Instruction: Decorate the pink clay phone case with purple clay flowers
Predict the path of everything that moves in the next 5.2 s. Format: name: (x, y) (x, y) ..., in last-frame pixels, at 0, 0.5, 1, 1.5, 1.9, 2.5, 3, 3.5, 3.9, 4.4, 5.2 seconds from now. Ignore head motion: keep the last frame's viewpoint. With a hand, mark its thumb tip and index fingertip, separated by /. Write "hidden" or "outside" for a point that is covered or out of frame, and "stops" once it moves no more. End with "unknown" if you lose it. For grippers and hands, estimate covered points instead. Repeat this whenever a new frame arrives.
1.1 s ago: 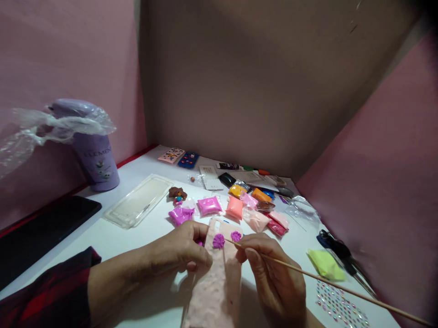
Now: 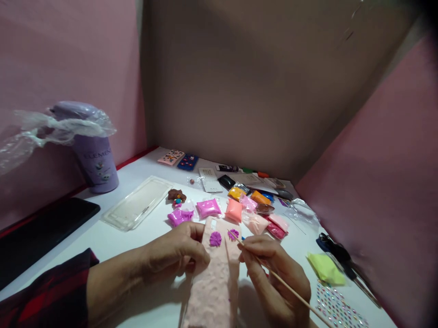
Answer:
long wooden skewer: (281, 281) (273, 280) (271, 280) (271, 282) (273, 282) (269, 283) (269, 283) (265, 285) (262, 284) (261, 284) (262, 288)
left hand: (207, 269)/(214, 255) (209, 268)/(224, 255) (208, 268)/(228, 250) (209, 269)/(228, 249) (210, 270)/(230, 249) (213, 270)/(228, 252) (209, 271)/(228, 252) (206, 270)/(221, 257) (207, 270)/(225, 253) stops
right hand: (250, 257)/(246, 254) (246, 260)/(239, 260) (245, 261)/(238, 261) (245, 261)/(237, 261) (246, 262)/(240, 264) (243, 262)/(236, 263) (244, 262)/(236, 262) (241, 266)/(232, 265) (240, 266)/(230, 262) (240, 267)/(231, 266) (240, 272)/(232, 271)

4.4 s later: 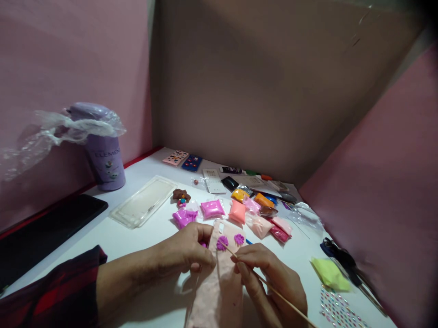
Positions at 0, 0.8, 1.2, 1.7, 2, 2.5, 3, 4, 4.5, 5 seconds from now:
long wooden skewer: (267, 284) (269, 288) (269, 289) (269, 289) (296, 287) stops
left hand: (214, 268)/(233, 251) (214, 269)/(233, 254) (214, 269)/(232, 256) (214, 269)/(232, 256) (215, 270)/(228, 259) (213, 269)/(224, 258) (215, 267)/(231, 254) stops
right hand: (246, 267)/(238, 266) (246, 272)/(238, 270) (247, 272)/(240, 275) (246, 272)/(238, 274) (258, 266)/(246, 270) (253, 263)/(244, 267) (252, 264)/(243, 270) (251, 262)/(242, 266) stops

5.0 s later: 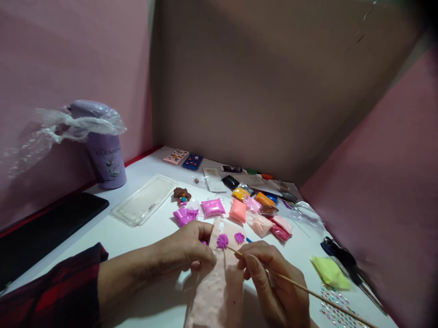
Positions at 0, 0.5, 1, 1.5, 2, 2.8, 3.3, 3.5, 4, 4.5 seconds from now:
left hand: (215, 266)/(234, 252) (214, 267)/(235, 252) (215, 268)/(227, 258) (214, 266)/(231, 255) (215, 267)/(230, 257) (216, 268)/(232, 257) (215, 268)/(227, 258) stops

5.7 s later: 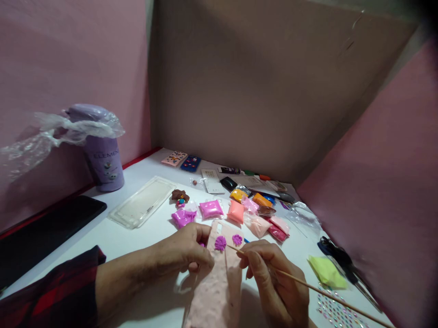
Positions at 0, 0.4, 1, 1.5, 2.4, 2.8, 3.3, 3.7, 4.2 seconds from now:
left hand: (211, 269)/(223, 259) (211, 270)/(221, 260) (211, 269)/(223, 260) (212, 269)/(223, 259) (212, 269)/(225, 260) (212, 269)/(229, 260) (212, 269)/(227, 258) (213, 268)/(230, 258) (211, 270)/(231, 256)

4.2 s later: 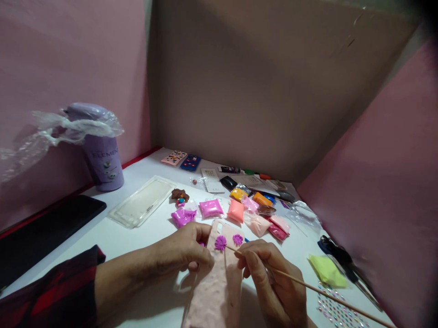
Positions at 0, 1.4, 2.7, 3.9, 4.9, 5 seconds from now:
long wooden skewer: (298, 282) (298, 282) (298, 282) (296, 281) (335, 273) (339, 272)
left hand: (211, 269)/(231, 255) (213, 268)/(229, 259) (212, 266)/(228, 257) (211, 266)/(222, 255) (212, 268)/(226, 255) (212, 265)/(225, 253)
right hand: (250, 256)/(241, 258) (252, 258)/(242, 261) (251, 256)/(241, 256) (264, 259)/(249, 260) (277, 251)/(258, 254) (268, 245)/(254, 247)

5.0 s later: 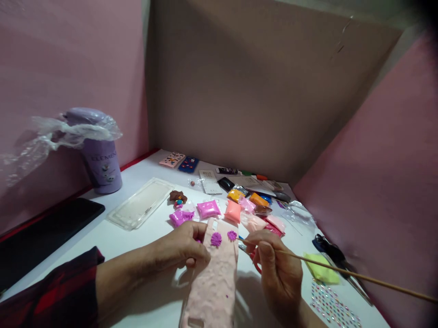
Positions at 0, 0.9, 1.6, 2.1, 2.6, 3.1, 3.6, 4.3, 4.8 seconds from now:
long wooden skewer: (327, 267) (312, 302) (306, 312) (306, 304) (301, 322) (316, 279) (327, 249) (303, 273) (306, 270)
left hand: (209, 263)/(221, 252) (209, 259)/(212, 246) (208, 258)/(218, 246) (209, 259)/(218, 246) (207, 260)/(216, 248) (208, 259)/(216, 247) (209, 260)/(221, 246) (211, 263)/(229, 243) (210, 263)/(226, 247)
right hand: (262, 244)/(249, 245) (287, 289)/(263, 273) (287, 302)/(259, 277) (287, 300)/(258, 269) (283, 316)/(257, 274) (272, 320)/(249, 274) (274, 242)/(257, 247) (249, 245)/(241, 247) (250, 243)/(244, 245)

